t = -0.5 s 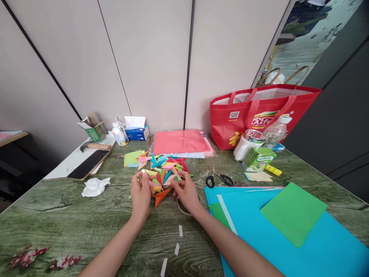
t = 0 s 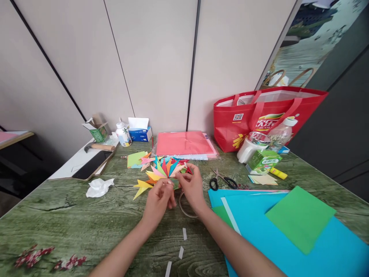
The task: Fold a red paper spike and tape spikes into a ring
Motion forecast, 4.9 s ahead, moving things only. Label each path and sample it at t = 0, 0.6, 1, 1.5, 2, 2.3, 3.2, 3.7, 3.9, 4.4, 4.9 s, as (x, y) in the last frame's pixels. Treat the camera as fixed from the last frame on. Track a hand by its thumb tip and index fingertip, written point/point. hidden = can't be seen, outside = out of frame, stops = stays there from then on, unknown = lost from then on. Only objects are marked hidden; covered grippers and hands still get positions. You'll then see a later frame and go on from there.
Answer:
multicolored paper spike ring: (161, 174) (167, 176) stops
left hand: (171, 183)/(173, 186) (176, 189)/(183, 183) (170, 180)/(179, 183) (171, 178)/(180, 184) (173, 180)/(182, 187) (176, 183)/(184, 190) (178, 185)/(185, 191) (178, 186)/(186, 191) (177, 185)/(185, 189) stops
right hand: (177, 174)/(185, 167) (190, 178)/(197, 166) (193, 178)/(192, 180) (191, 184)/(190, 186) (190, 186)/(192, 180) (190, 186)/(197, 181) (190, 188)/(196, 181) (188, 188)/(195, 180) (187, 186)/(195, 174) (187, 185)/(187, 185) (188, 184)/(187, 182)

